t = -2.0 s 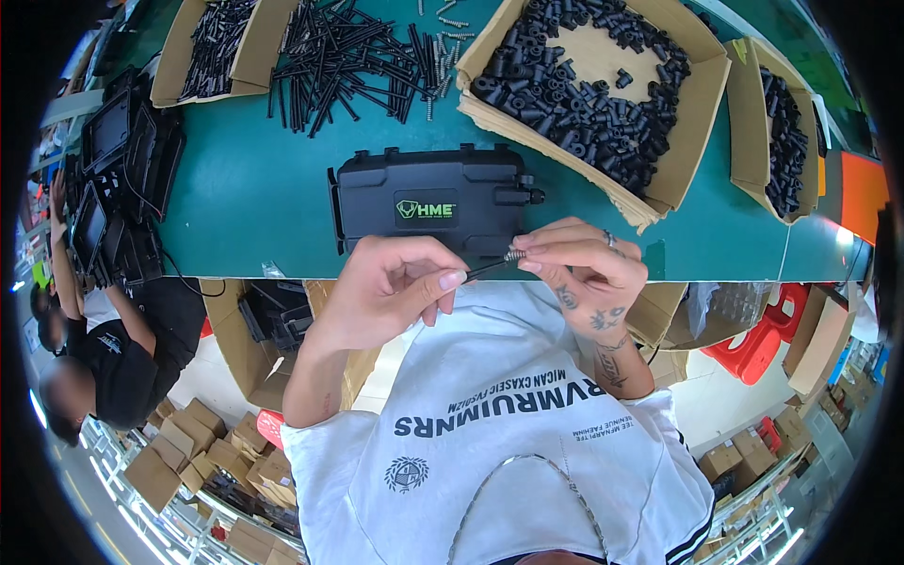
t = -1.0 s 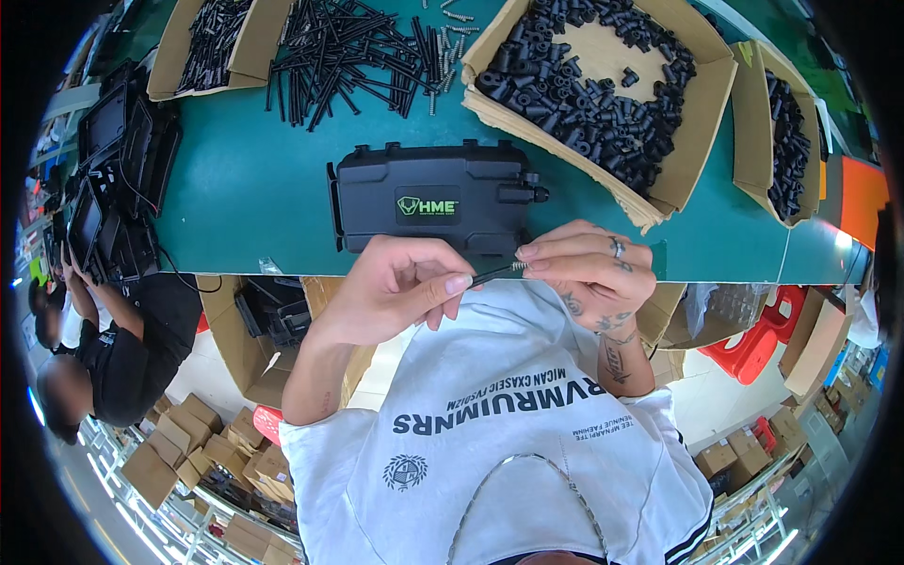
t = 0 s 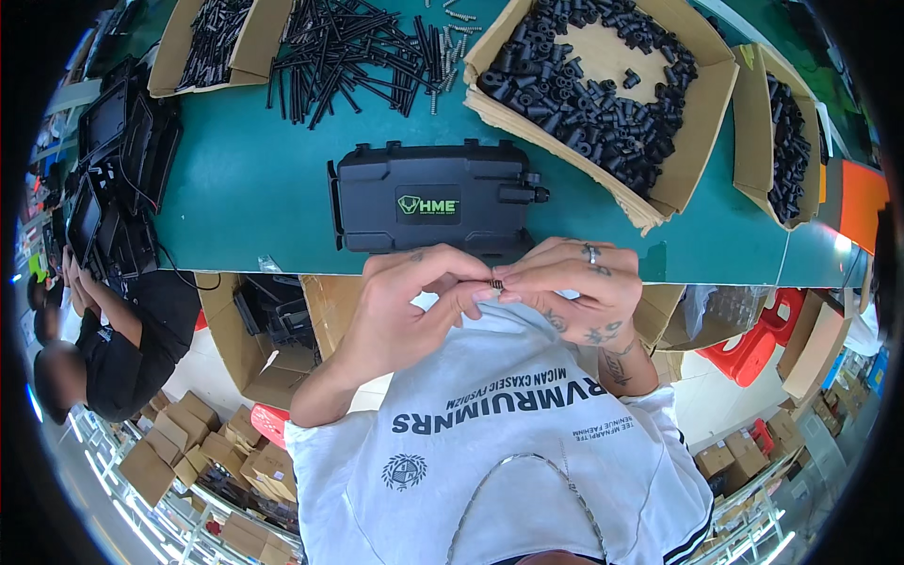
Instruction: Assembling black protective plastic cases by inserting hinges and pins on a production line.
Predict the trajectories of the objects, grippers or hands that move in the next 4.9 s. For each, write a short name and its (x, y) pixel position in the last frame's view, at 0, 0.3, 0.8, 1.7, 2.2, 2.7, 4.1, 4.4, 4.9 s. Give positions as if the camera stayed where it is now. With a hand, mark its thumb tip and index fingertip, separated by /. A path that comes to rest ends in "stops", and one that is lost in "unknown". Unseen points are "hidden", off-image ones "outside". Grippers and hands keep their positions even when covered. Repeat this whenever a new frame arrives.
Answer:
long black screws: (489, 285) (487, 284) (480, 278) (490, 285) (491, 282) (214, 86) hidden hidden hidden
left hand: (487, 291)/(489, 281) (472, 289)/(466, 266) (467, 283)/(463, 270) (473, 285)/(472, 261) (476, 295)/(485, 273) (217, 99)/(213, 93) (326, 106)/(323, 103) (323, 117)/(318, 112) (342, 58)/(330, 26)
right hand: (510, 294)/(507, 282) (518, 291)/(525, 278) (497, 292)/(502, 274) (517, 294)/(519, 273) (516, 293)/(502, 280) (530, 251)/(537, 239) (385, 28)/(391, 14) (381, 13)/(380, 4) outside

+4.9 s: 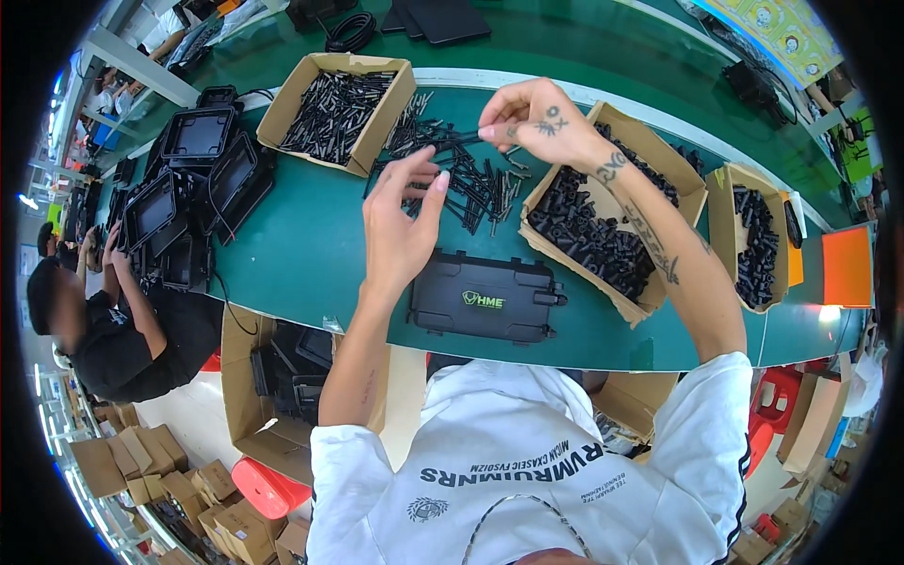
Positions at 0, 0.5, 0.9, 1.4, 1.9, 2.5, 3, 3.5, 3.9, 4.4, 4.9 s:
long black screws: (458, 138) (529, 308) (531, 317) (509, 312) (552, 321) (537, 348) (543, 319) (550, 344) (549, 346) (543, 347) (526, 328)
small metal springs: hidden hidden hidden hidden hidden hidden hidden hidden hidden (488, 167) (472, 196)
left hand: (443, 181)/(437, 154) (505, 307)/(509, 288) (506, 321)/(504, 315) (482, 326)/(481, 319) (522, 340)/(521, 332) (530, 351)/(532, 337) (522, 311)/(527, 295) (505, 185)/(502, 170) (505, 181)/(506, 169) (483, 161)/(489, 155) (460, 187)/(461, 176)
right hand: (483, 131)/(486, 131) (553, 320)/(552, 308) (624, 241)/(623, 229) (627, 227)/(624, 212) (524, 346)/(518, 322) (527, 366)/(522, 349) (564, 332)/(568, 319) (568, 353)/(576, 339) (568, 357)/(575, 343) (562, 357)/(569, 344) (545, 343)/(553, 329)

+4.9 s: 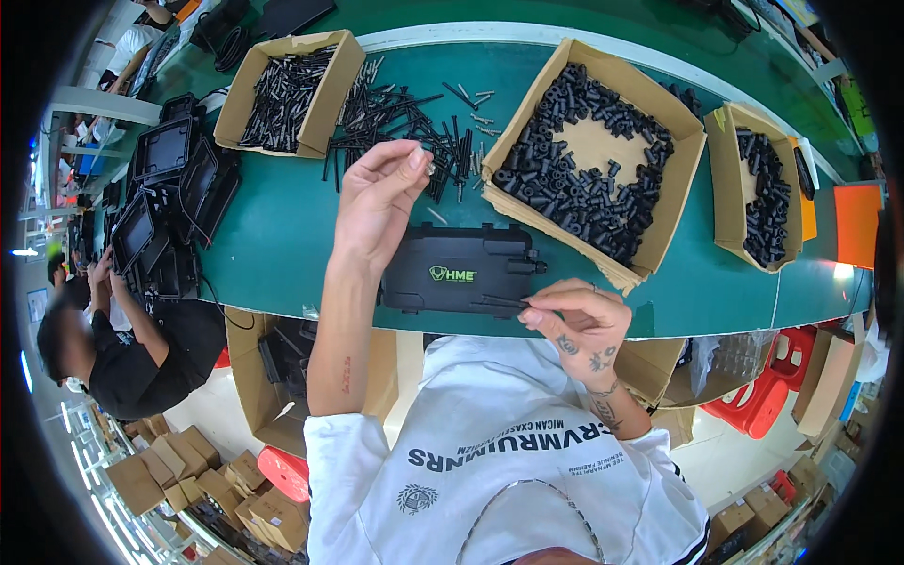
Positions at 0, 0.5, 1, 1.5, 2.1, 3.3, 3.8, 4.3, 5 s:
black HME plastic case: hidden hidden hidden hidden hidden outside outside outside (621, 266)
long black screws: (500, 302) (482, 234) (479, 241) (482, 256) (482, 267) (493, 323) hidden hidden hidden
small metal springs: (428, 162) (442, 211) (441, 230) (452, 244) (463, 255) (489, 322) hidden hidden hidden
left hand: (413, 155)/(414, 143) (422, 209)/(417, 189) (427, 234)/(415, 217) (442, 247)/(424, 224) (475, 264)/(439, 231) (499, 333)/(497, 318) (281, 132)/(274, 126) (287, 139)/(282, 136) (585, 379)/(532, 227)
right hand: (524, 317)/(530, 302) (507, 259)/(515, 237) (502, 265)/(511, 246) (502, 272)/(510, 259) (502, 279)/(500, 264) (498, 315)/(497, 301) (562, 195)/(564, 183) (564, 23)/(559, 10) (560, 368)/(579, 340)

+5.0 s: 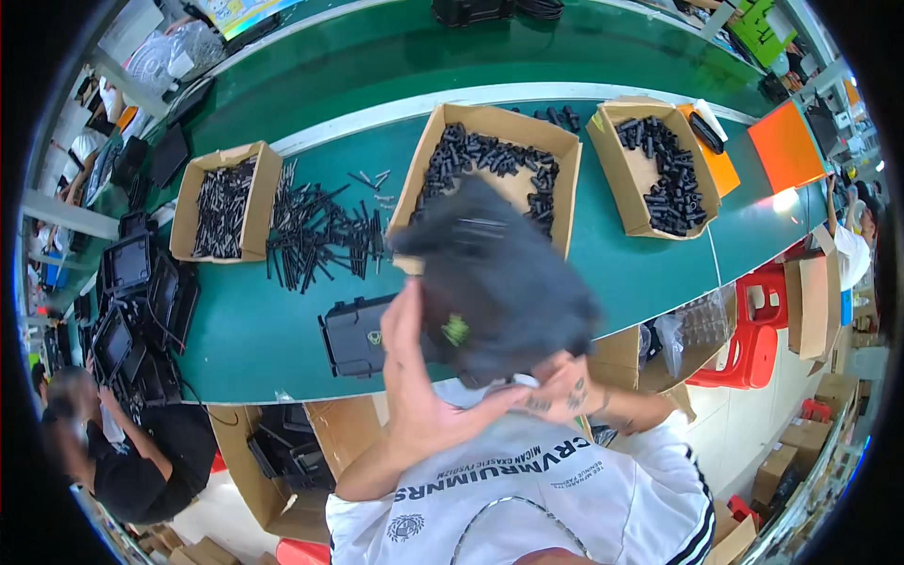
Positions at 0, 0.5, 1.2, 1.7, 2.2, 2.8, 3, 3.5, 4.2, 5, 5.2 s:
black HME plastic case: (494, 287) (574, 345) (565, 317) (560, 320) (562, 317) (559, 316) stops
black plastic hinge handle: hidden hidden hidden (575, 115) (636, 278) (632, 308) stops
left hand: (515, 391)/(423, 279) (557, 395)/(567, 333) (542, 365)/(546, 325) (544, 368)/(549, 328) (539, 367)/(544, 329) (536, 368)/(547, 327) (534, 367)/(547, 327) (533, 368)/(549, 330) (534, 368)/(549, 331) (533, 359)/(548, 334) (532, 356)/(548, 337)
right hand: (491, 388)/(501, 360) (560, 405)/(562, 366) (613, 182)/(615, 165) (580, 129)/(576, 103) (650, 307)/(646, 271) (648, 332)/(635, 307) (653, 331)/(637, 306) (653, 333)/(637, 308) (642, 333)/(629, 301) (638, 327)/(630, 310) (639, 329)/(631, 312)

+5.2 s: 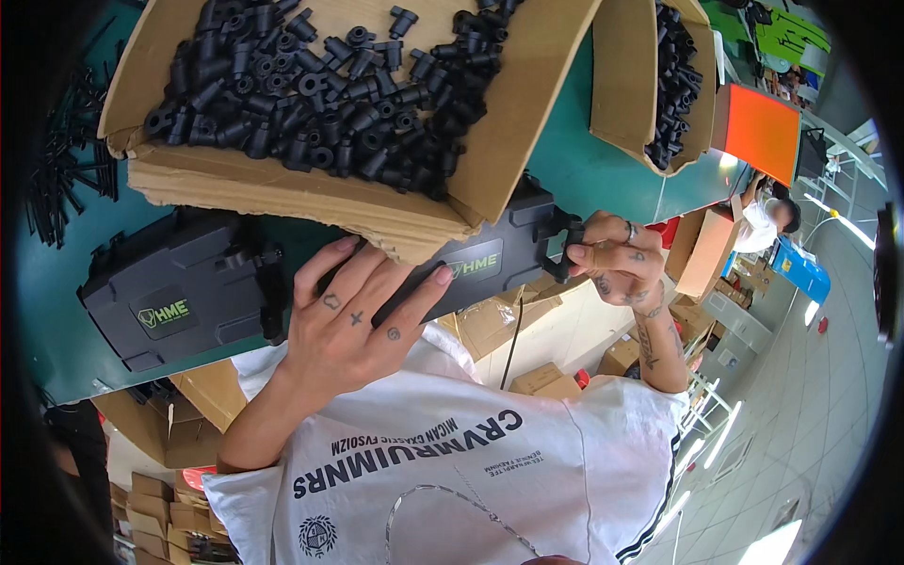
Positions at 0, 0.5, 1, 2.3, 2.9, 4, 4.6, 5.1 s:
black HME plastic case: (181, 290) (181, 290) (181, 290) (217, 305) (210, 302) (190, 276) (189, 282) (183, 280)
black HME plastic case: (463, 261) (462, 255) (478, 274) hidden hidden hidden hidden hidden
black plastic hinge handle: (571, 249) (565, 242) (577, 270) hidden hidden hidden hidden hidden
left hand: (407, 298)/(439, 279) (406, 302)/(442, 272) (433, 335)/(456, 306) (203, 310)/(185, 271) (197, 303)/(172, 270) (171, 304)/(163, 264) (176, 306)/(159, 257) (171, 282)/(152, 246)
right hand: (566, 267)/(569, 251) (562, 259)/(561, 244) (561, 302)/(573, 234) unknown

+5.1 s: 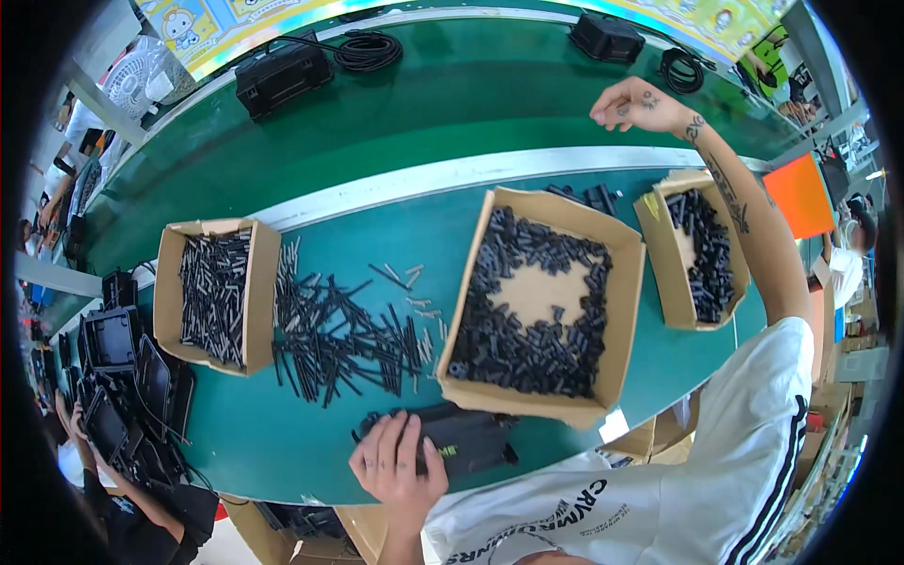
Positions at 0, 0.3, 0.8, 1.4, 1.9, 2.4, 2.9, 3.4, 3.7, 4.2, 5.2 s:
black plastic hinge handle: hidden hidden hidden (610, 175) (542, 453) (534, 442) (534, 439) (531, 439) (530, 437) (529, 435) (533, 446)
right hand: (602, 114)/(595, 115) (613, 173)/(599, 147) (607, 186)/(593, 169) (616, 193)/(602, 153) (559, 463)/(546, 460) (551, 453)/(530, 450) (551, 453)/(534, 445) (546, 455)/(526, 448) (564, 449)/(524, 445) (556, 450)/(524, 444) (533, 467)/(532, 460)

